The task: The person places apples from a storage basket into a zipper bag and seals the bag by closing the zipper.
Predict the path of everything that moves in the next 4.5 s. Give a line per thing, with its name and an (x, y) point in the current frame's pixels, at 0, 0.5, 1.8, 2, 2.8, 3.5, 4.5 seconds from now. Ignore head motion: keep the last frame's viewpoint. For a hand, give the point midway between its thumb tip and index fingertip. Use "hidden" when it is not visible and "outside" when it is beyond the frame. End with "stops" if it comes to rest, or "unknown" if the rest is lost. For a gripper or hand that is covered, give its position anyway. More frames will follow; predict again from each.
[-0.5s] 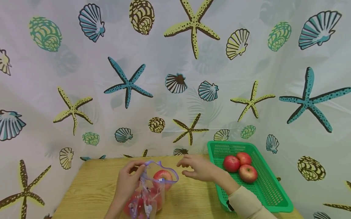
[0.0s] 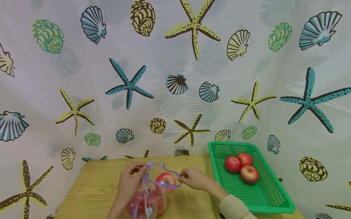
clear printed zipper bag with purple seal: (152, 193) (157, 189) (167, 185) stops
red apple with yellowish top: (166, 183) (166, 181) (172, 209) stops
right hand: (179, 176) (181, 172) (185, 162) (186, 161) (204, 155) (223, 158) (241, 167)

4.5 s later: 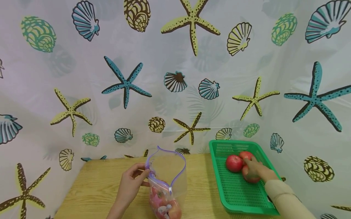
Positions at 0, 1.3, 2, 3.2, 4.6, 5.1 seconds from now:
clear printed zipper bag with purple seal: (167, 186) (168, 186) (167, 187) (165, 188) (164, 194) (161, 193)
red and yellow apple: (251, 174) (251, 175) (241, 161) (205, 147) (164, 164) (170, 187)
right hand: (243, 166) (244, 169) (234, 158) (202, 145) (162, 162) (171, 158)

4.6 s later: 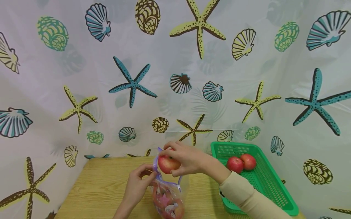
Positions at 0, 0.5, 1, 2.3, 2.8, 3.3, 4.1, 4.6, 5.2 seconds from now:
red and yellow apple: (169, 162) (174, 186) stops
right hand: (167, 161) (175, 157) (187, 155) (218, 155) (226, 160) (229, 166) stops

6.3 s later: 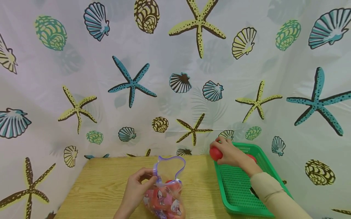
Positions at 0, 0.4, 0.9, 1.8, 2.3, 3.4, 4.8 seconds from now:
deep red apple: (217, 153) (207, 150) (192, 150) (166, 174) stops
orange-red apple: (251, 159) (251, 159) (251, 159) (251, 159) (251, 159) hidden (249, 170)
right hand: (213, 153) (204, 151) (190, 152) (166, 169) (178, 163) (217, 152) (243, 165)

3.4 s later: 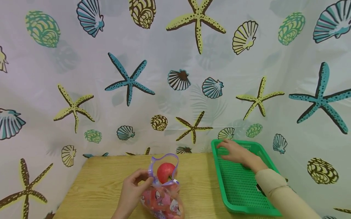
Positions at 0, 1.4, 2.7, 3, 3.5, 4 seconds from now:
orange-red apple: hidden (249, 169) (241, 167) (240, 162) (229, 153) (210, 147)
right hand: (217, 151) (244, 163) (234, 166) (232, 162) (223, 154) (206, 148)

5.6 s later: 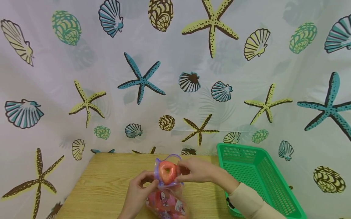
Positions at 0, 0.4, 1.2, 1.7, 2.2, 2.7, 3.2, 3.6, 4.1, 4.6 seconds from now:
clear printed zipper bag with purple seal: (167, 195) (166, 194) (165, 193) (167, 191) (174, 196) (155, 194) (172, 198) (170, 197) (166, 195) (165, 195)
left hand: (161, 174) (160, 176) (145, 166) (138, 162) (181, 172) (196, 179) (172, 172) (154, 171) (136, 169) (133, 168)
right hand: (178, 175) (183, 182) (191, 175) (201, 172) (198, 176) (199, 181) (204, 178) (205, 177) (205, 177) (206, 180)

